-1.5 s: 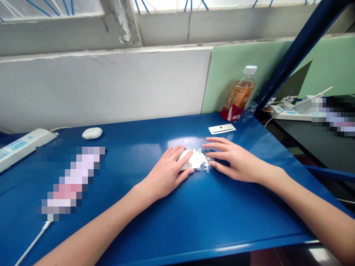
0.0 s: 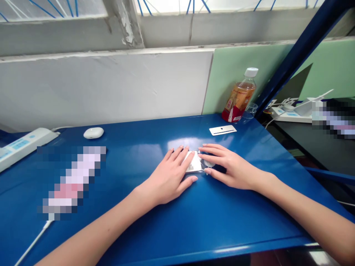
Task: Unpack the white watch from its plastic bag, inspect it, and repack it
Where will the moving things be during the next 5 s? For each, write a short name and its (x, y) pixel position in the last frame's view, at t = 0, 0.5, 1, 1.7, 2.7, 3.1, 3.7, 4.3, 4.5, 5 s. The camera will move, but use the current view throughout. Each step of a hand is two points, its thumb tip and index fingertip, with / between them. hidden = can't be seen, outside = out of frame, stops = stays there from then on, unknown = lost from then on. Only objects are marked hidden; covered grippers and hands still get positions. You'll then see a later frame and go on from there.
white wristwatch: hidden hidden hidden hidden (189, 145) (191, 153) (187, 154) stops
clear plastic bag with white card: (195, 163) (195, 163) (195, 163) (193, 163) (185, 152) (192, 159) (188, 160) stops
right hand: (207, 171)/(197, 158) (207, 171)/(197, 159) (205, 174)/(195, 160) (215, 155)/(201, 151) (198, 136)/(197, 141) (198, 143)/(195, 146) (199, 177)/(190, 143) (198, 180)/(191, 142) stops

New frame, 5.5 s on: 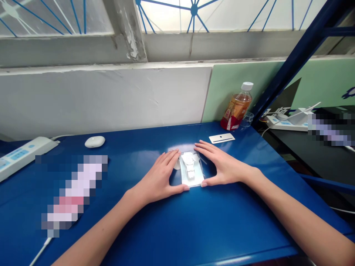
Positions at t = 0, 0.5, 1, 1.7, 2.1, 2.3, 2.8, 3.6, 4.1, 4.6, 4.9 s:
left hand: (188, 189)/(183, 153) (189, 189)/(181, 152) (189, 189)/(183, 153) (189, 188)/(183, 151) (189, 187)/(181, 151) (188, 187)/(181, 152) (189, 188)/(180, 152) (187, 187)/(180, 153) (180, 174)/(182, 155) (184, 180)/(182, 156) (181, 180)/(178, 156)
right hand: (203, 188)/(194, 147) (204, 187)/(194, 147) (204, 187)/(195, 148) (204, 187)/(194, 147) (205, 186)/(193, 150) (205, 186)/(194, 147) (205, 186)/(194, 148) (203, 185)/(194, 149) (200, 165)/(196, 150) (201, 164)/(196, 152) (203, 176)/(195, 154)

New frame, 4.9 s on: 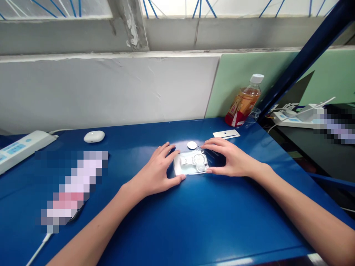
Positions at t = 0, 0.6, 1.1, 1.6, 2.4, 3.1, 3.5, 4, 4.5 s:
left hand: (184, 177)/(181, 153) (186, 180)/(181, 153) (186, 179)/(180, 153) (185, 179)/(181, 154) (186, 179)/(182, 153) (186, 179)/(181, 153) (188, 180)/(185, 152) (184, 170)/(186, 157) (186, 168)/(184, 148)
right hand: (207, 173)/(199, 150) (209, 176)/(202, 151) (209, 176)/(200, 149) (211, 180)/(200, 150) (210, 179)/(201, 152) (209, 177)/(201, 151) (209, 176)/(201, 151) (210, 178)/(199, 156) (206, 156)/(204, 151)

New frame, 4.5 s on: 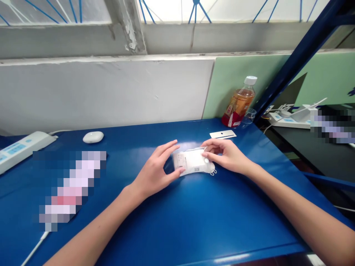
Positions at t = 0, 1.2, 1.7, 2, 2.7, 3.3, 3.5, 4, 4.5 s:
left hand: (182, 167)/(181, 148) (183, 184)/(180, 154) (183, 182)/(178, 151) (180, 184)/(178, 151) (188, 178)/(185, 154) stops
right hand: (202, 155)/(200, 151) (201, 176)/(193, 152) (206, 181)/(197, 149) (211, 183)/(199, 151) (200, 175)/(192, 157) (206, 168)/(190, 159) (210, 163)/(192, 156) (207, 164)/(203, 161) (208, 171)/(204, 163)

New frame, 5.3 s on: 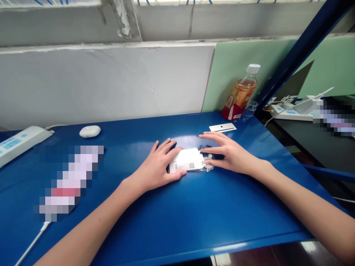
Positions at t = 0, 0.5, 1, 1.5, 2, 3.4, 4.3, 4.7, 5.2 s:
white wristwatch: hidden hidden hidden hidden (213, 151) (213, 152) (232, 131) (245, 125) (228, 126)
right hand: (206, 161)/(201, 154) (205, 162)/(199, 156) (211, 164)/(206, 160) (207, 161)/(201, 156) (218, 154)/(214, 151) (210, 159)/(207, 153) (233, 129)/(235, 127) (245, 117)/(242, 128) (225, 114)/(222, 127)

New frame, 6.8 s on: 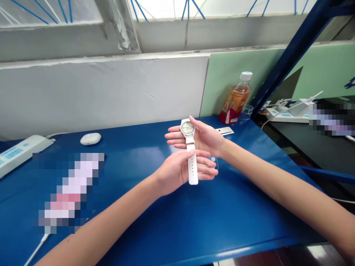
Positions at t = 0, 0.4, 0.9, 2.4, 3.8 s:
right hand: (187, 119)/(170, 131) (190, 116)/(168, 129) (181, 136)/(170, 133) (188, 119)/(170, 131) (187, 117)/(187, 124)

